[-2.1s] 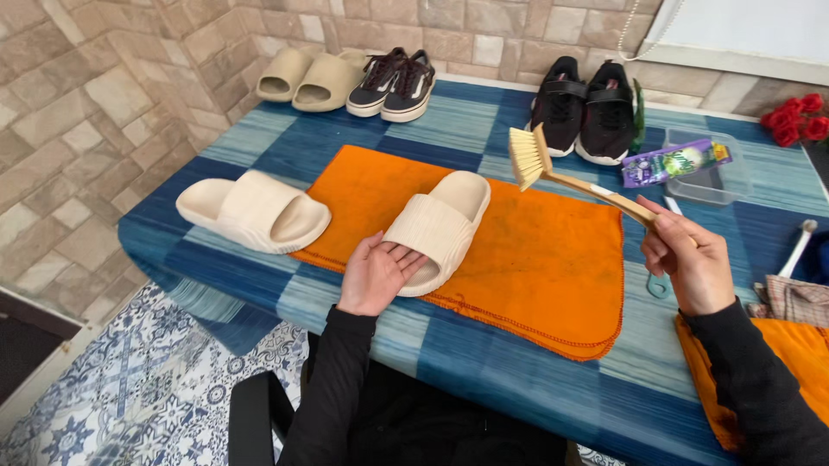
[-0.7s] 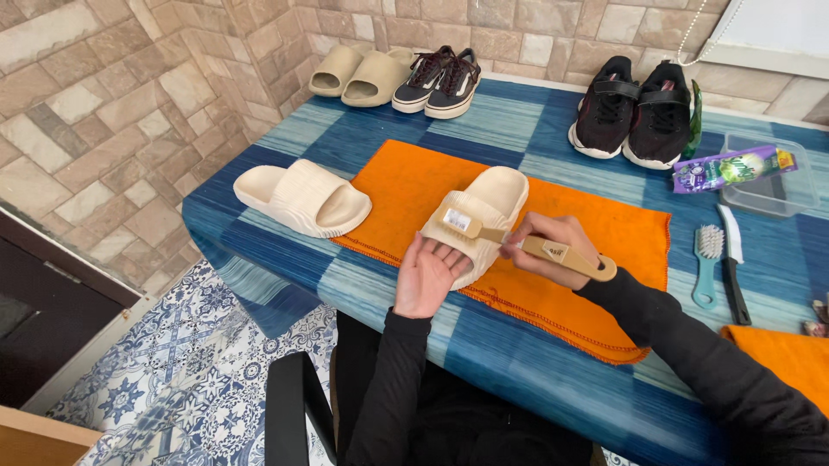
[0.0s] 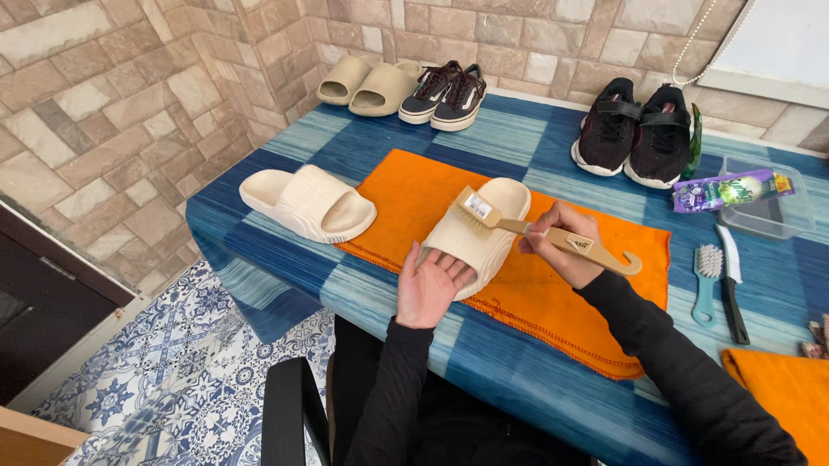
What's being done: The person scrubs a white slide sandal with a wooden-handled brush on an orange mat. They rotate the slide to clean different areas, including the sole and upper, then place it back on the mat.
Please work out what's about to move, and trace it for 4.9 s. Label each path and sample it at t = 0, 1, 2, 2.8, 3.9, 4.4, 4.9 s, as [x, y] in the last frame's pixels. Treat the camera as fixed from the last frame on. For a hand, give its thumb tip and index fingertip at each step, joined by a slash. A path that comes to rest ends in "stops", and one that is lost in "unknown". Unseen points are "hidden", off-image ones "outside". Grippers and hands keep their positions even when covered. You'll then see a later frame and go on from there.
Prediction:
wooden-handled scrub brush: [543, 233] [539, 240] [549, 242] [559, 233] [557, 243] stops
left hand: [413, 239]/[446, 235] [414, 243]/[449, 236] [489, 279]/[417, 227] [485, 283]/[416, 230] unknown
right hand: [523, 234]/[528, 236] [518, 242]/[523, 242] [535, 240]/[542, 236] [541, 233]/[545, 231] [540, 243]/[544, 240] [534, 247]/[541, 244] [536, 250]/[536, 249]

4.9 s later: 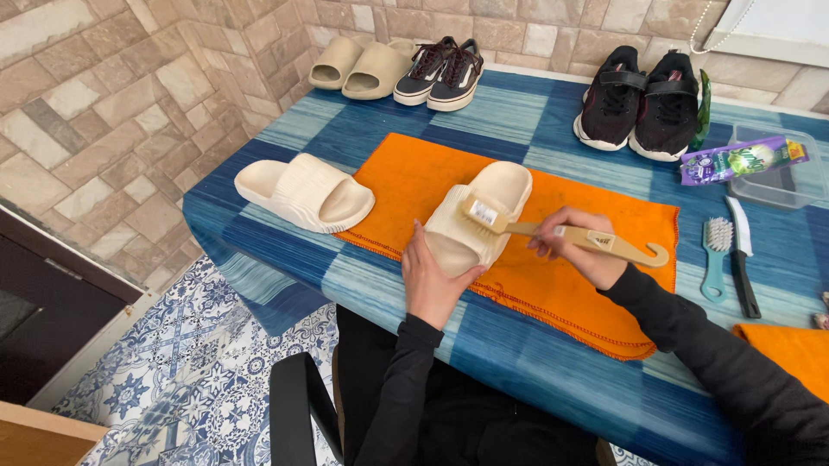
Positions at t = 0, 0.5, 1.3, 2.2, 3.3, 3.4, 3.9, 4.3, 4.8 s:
wooden-handled scrub brush: [560, 232] [562, 240] [582, 217] [578, 218] [582, 231] [583, 232] [572, 236] stops
left hand: [489, 270]/[418, 220] [489, 269]/[419, 219] [487, 269]/[435, 216] [487, 272]/[435, 216] [473, 274]/[413, 214] [473, 273]/[414, 214] unknown
right hand: [540, 234]/[540, 233] [544, 239]/[536, 241] [562, 219]/[552, 220] [559, 221]/[550, 222] [534, 223]/[534, 220] [532, 222]/[531, 216] [526, 229]/[518, 219] [525, 225]/[516, 213] [521, 234]/[513, 225]

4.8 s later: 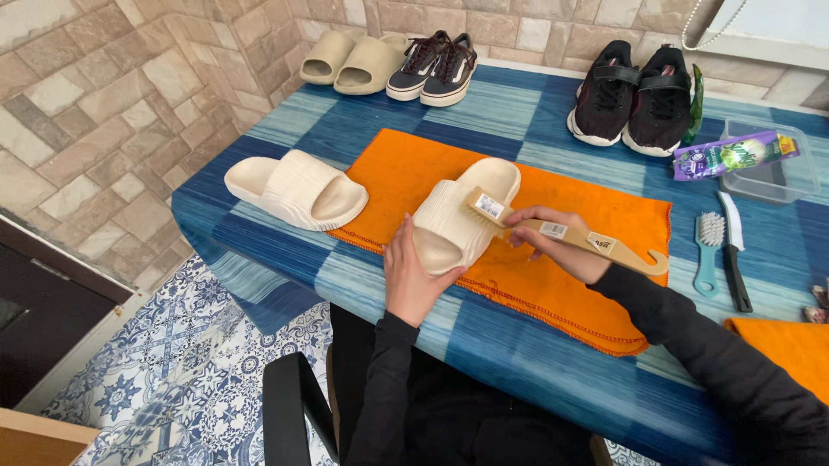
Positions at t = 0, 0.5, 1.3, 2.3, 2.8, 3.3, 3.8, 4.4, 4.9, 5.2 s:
wooden-handled scrub brush: [562, 233] [564, 232] [565, 228] [545, 266] [559, 246] [562, 238] [561, 227] [578, 206] [579, 216] [584, 209]
right hand: [516, 229]/[508, 220] [516, 228]/[510, 219] [523, 219]/[521, 212] [506, 255]/[494, 259] [519, 237]/[506, 239] [520, 229]/[512, 228] [523, 225]/[513, 213] [536, 208]/[526, 199] [540, 205]/[541, 204] [550, 191]/[550, 203]

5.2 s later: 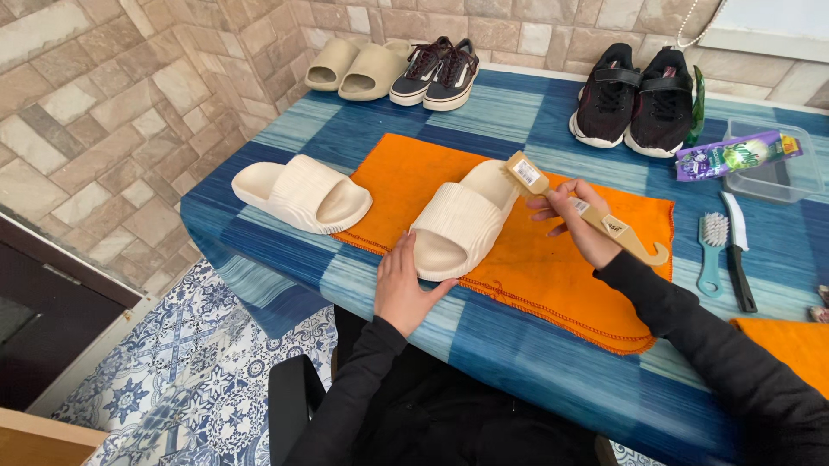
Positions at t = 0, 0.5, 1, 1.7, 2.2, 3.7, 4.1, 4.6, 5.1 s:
white slide sandal: [464, 219] [462, 218] [463, 217] [461, 214] [445, 217] stops
wooden-handled scrub brush: [584, 210] [576, 227] [567, 241] [564, 242] [554, 246] [554, 235] [544, 253] [541, 261] [544, 237]
left hand: [459, 281]/[413, 231] [454, 275]/[417, 235] [453, 275]/[420, 240] [458, 259]/[450, 238] [450, 266]/[441, 244] [439, 264]/[444, 255] stops
right hand: [551, 193]/[551, 204] [541, 210]/[535, 227] [533, 223]/[526, 234] [530, 226]/[521, 225] [520, 236]/[512, 226] [524, 230]/[514, 219] [511, 244]/[498, 235] [511, 247]/[499, 233] [522, 234]/[515, 208]

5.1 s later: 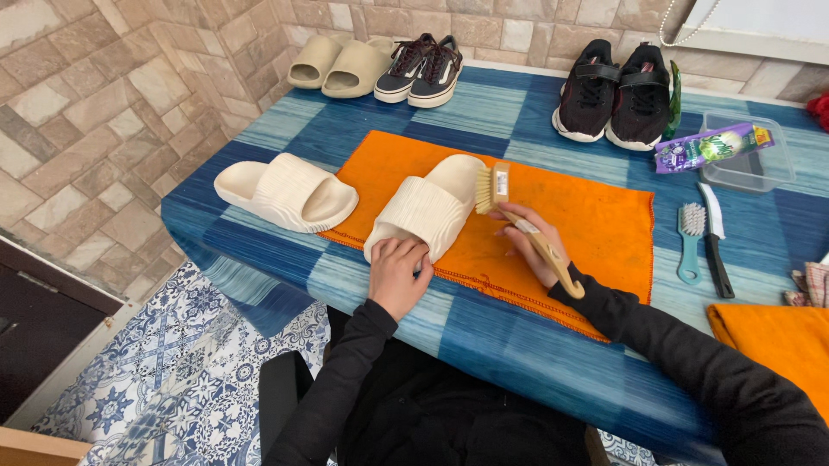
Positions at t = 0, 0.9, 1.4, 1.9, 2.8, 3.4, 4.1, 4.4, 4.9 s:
wooden-handled scrub brush: [528, 229] [544, 231] [543, 238] [541, 239] [554, 230] [553, 228] [508, 277] [506, 274] [516, 257]
right hand: [507, 227]/[499, 202] [517, 220]/[506, 217] [516, 226]/[504, 224] [515, 228]/[504, 229] [525, 226]/[515, 231] [523, 223]/[514, 226] [478, 278]/[466, 260] [476, 274]/[466, 257] [484, 249]/[473, 236]

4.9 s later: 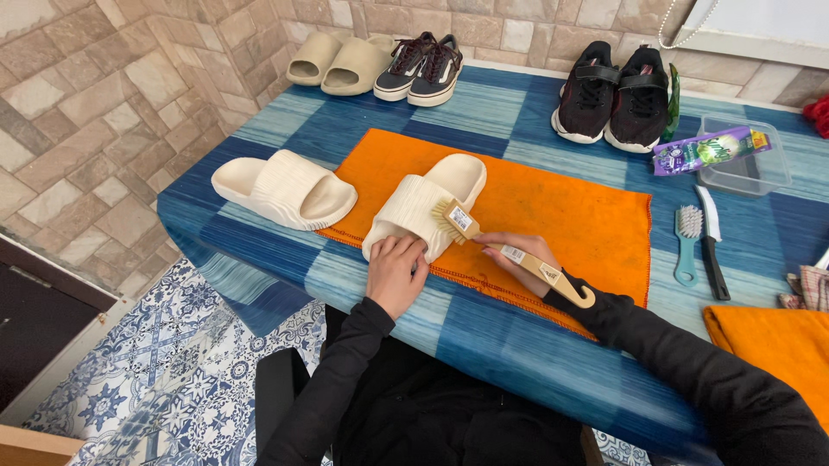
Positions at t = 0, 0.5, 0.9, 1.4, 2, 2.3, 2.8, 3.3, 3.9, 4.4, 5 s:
wooden-handled scrub brush: [516, 256] [530, 238] [511, 254] [518, 242] [520, 236] [526, 236] [520, 241] [521, 240] [523, 237] [520, 240] [528, 232]
right hand: [483, 248]/[472, 235] [497, 230]/[489, 213] [488, 252]/[470, 232] [496, 239]/[480, 220] [499, 231]/[486, 211] [506, 227]/[495, 208] [500, 236]/[487, 212] [501, 234]/[489, 210] [501, 234]/[492, 204] [500, 236]/[489, 211] [505, 228]/[495, 204]

